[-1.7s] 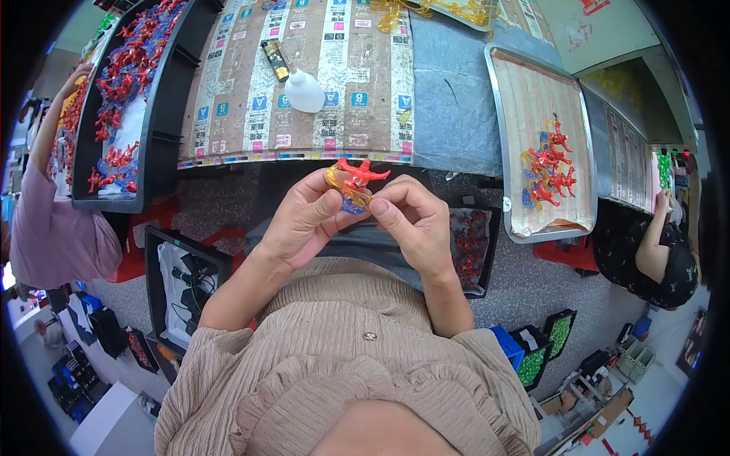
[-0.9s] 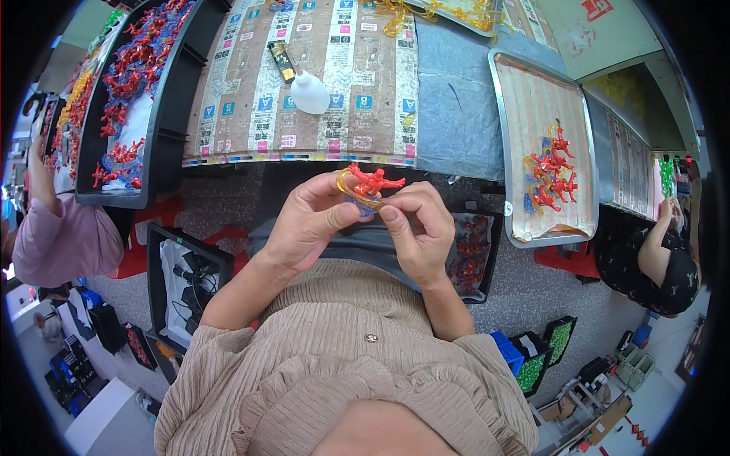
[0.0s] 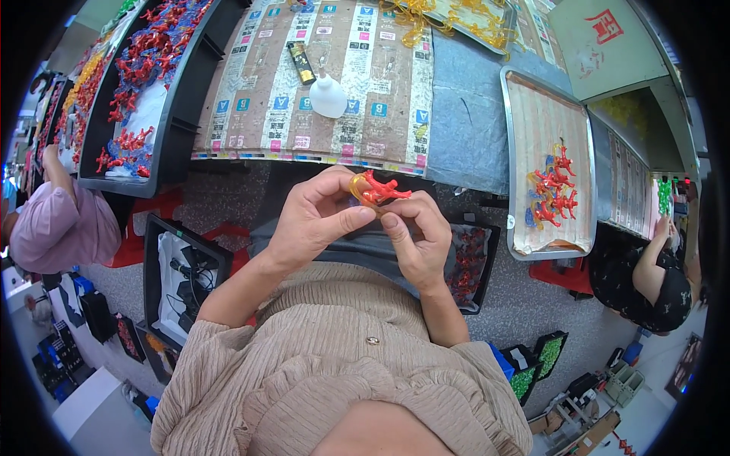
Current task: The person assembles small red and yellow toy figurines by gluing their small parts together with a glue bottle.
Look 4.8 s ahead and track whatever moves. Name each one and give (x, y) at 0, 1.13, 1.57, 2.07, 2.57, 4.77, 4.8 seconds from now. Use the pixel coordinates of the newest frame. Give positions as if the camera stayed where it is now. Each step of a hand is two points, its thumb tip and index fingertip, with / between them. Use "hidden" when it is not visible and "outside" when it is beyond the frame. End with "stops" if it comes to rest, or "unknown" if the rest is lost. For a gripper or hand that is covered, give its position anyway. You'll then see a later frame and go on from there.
red figurine with blue base and yellow swirl: (374, 192) (394, 196) (394, 196) (396, 199) (395, 198) (387, 195) (387, 195)
right hand: (383, 217)/(387, 212) (384, 213)/(373, 195) (386, 212)/(373, 198) (384, 220)/(375, 197) (383, 218)/(375, 198) (384, 215)/(396, 212) (384, 215)/(396, 213)

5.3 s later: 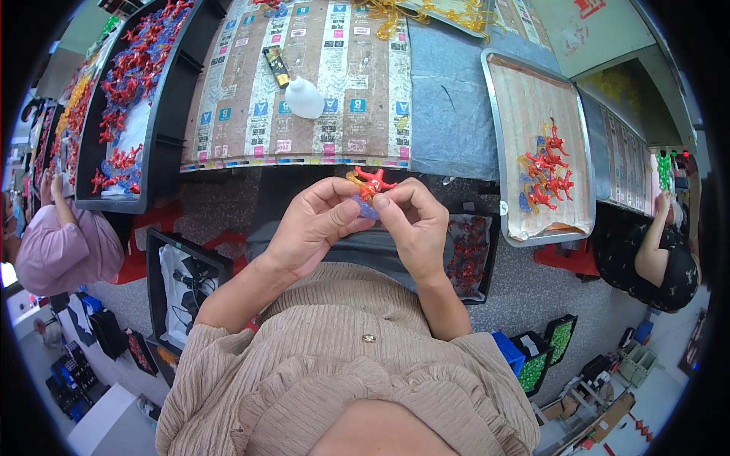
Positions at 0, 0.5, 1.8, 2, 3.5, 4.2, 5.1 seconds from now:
red figurine with blue base and yellow swirl: (368, 189) (365, 197) (357, 202) (354, 207) (362, 187) (365, 180) (361, 176)
left hand: (352, 203)/(359, 190) (352, 203)/(359, 196) (353, 226)/(357, 198) (350, 228)/(355, 206) (355, 206)/(361, 178) (370, 201)/(369, 173) (366, 193)/(367, 175)
right hand: (377, 201)/(379, 202) (376, 202)/(376, 210) (360, 225)/(374, 214) (354, 232)/(368, 220) (379, 202)/(386, 186) (384, 196)/(389, 178) (380, 190)/(385, 176)

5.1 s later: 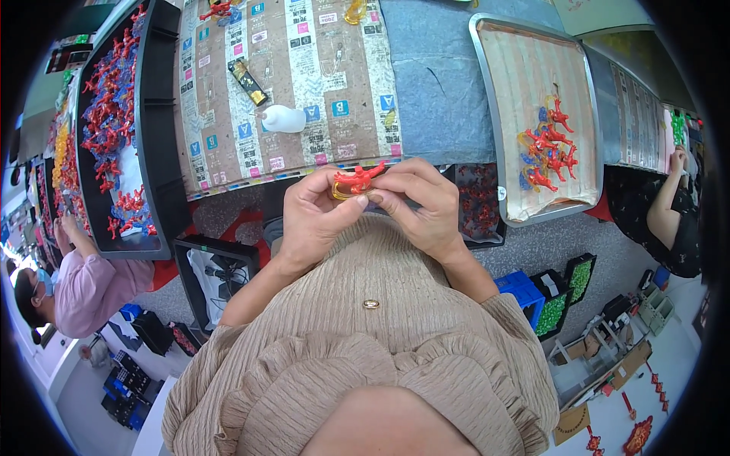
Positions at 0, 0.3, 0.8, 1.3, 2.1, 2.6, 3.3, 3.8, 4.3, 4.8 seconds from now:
red figurine with blue base and yellow swirl: (356, 184) (356, 182) (357, 181) (362, 178) (371, 173) (394, 159) (402, 150) (406, 156) (411, 148) (409, 154)
left hand: (363, 199)/(361, 181) (363, 197)/(362, 179) (365, 196)/(364, 180) (368, 194)/(367, 178) (374, 189)/(374, 172) (390, 171)/(400, 152) (388, 151)/(401, 149) (403, 172)/(409, 146) (399, 161)/(404, 139) (398, 162)/(404, 149)
right hand: (376, 194)/(378, 182) (375, 195)/(377, 182) (374, 196)/(379, 184) (380, 194)/(382, 181) (385, 190)/(388, 178) (416, 158)/(415, 143) (423, 160)/(421, 163) (425, 154)/(427, 141) stops

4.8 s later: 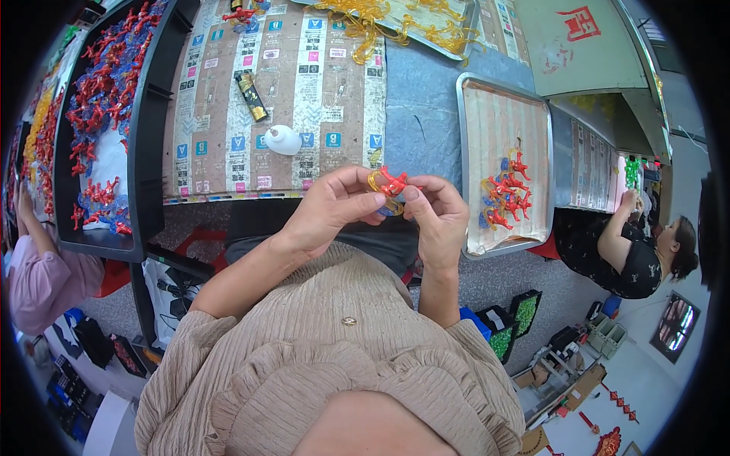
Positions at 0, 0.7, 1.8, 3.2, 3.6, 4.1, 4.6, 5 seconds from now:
red figurine with blue base and yellow swirl: (390, 189) (374, 193) (366, 209) (359, 222) (359, 222) (359, 220) (360, 224) (360, 227)
left hand: (381, 195)/(386, 184) (373, 209)/(371, 172) (362, 220)/(367, 193) (353, 214)/(359, 217) (352, 215)/(360, 216) (361, 231)/(367, 213) (358, 239)/(366, 215) (358, 239)/(364, 217)
right hand: (407, 190)/(410, 180) (385, 207)/(391, 198) (372, 226)/(383, 218) (358, 239)/(370, 230) (359, 237)/(371, 231) (367, 232)/(377, 226) (366, 241)/(376, 229) (369, 239)/(375, 228)

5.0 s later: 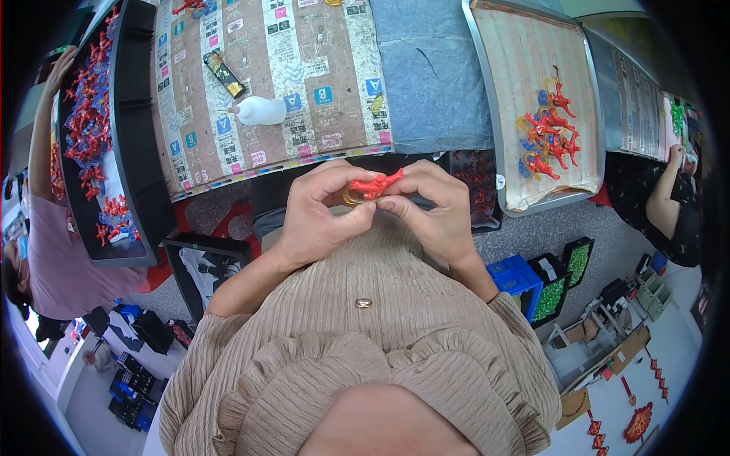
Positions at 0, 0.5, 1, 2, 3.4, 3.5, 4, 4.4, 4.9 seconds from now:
red figurine with blue base and yellow swirl: (372, 189) (373, 189) (373, 188) (374, 186) (418, 135) (422, 116) (432, 51) (440, 50) (440, 50)
right hand: (385, 202)/(390, 189) (387, 203)/(391, 192) (386, 204)/(391, 192) (386, 203)/(391, 190) (444, 158)/(452, 142) (451, 156)/(460, 142) (432, 167)/(437, 155) (425, 176)/(430, 165) (371, 199)/(370, 189)

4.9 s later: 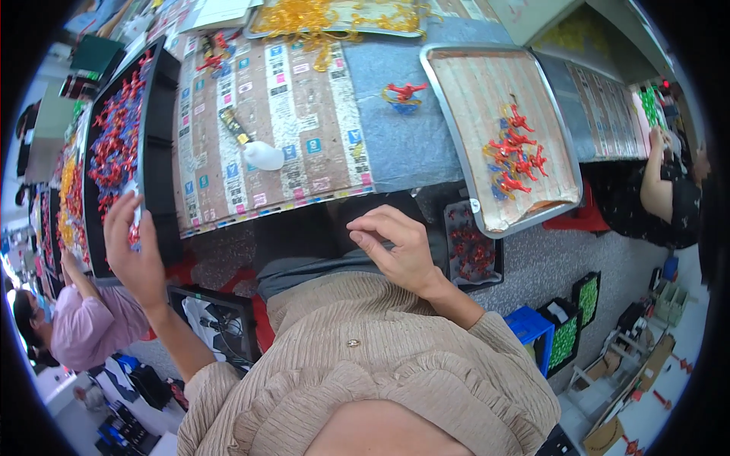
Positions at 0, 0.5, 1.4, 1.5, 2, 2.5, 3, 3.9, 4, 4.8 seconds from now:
red figurine with blue base: hidden hidden hidden hidden (128, 167) (230, 232) (268, 223) (275, 237) (282, 236) (251, 232)
white glue bottle: (262, 155) (262, 155) (262, 155) (262, 155) (262, 155) (262, 155) (262, 155) (262, 155) (262, 155) (287, 166)
left hand: (142, 215)/(137, 196) (118, 230)/(116, 218) (137, 190)/(130, 180) (148, 191)/(144, 165) (138, 181)/(136, 176) (236, 253)/(250, 223) (279, 241)/(273, 203) (284, 253)/(279, 226) (285, 252)/(286, 223) (270, 253)/(254, 221)
right hand: (358, 237)/(356, 227) (348, 258)/(344, 252) (343, 257)/(339, 252) (344, 256)/(341, 251) (345, 255)/(342, 251) (329, 241)/(322, 235) (313, 192)/(312, 166) (281, 231)/(271, 210) (284, 230)/(275, 208) (283, 185)/(286, 144)

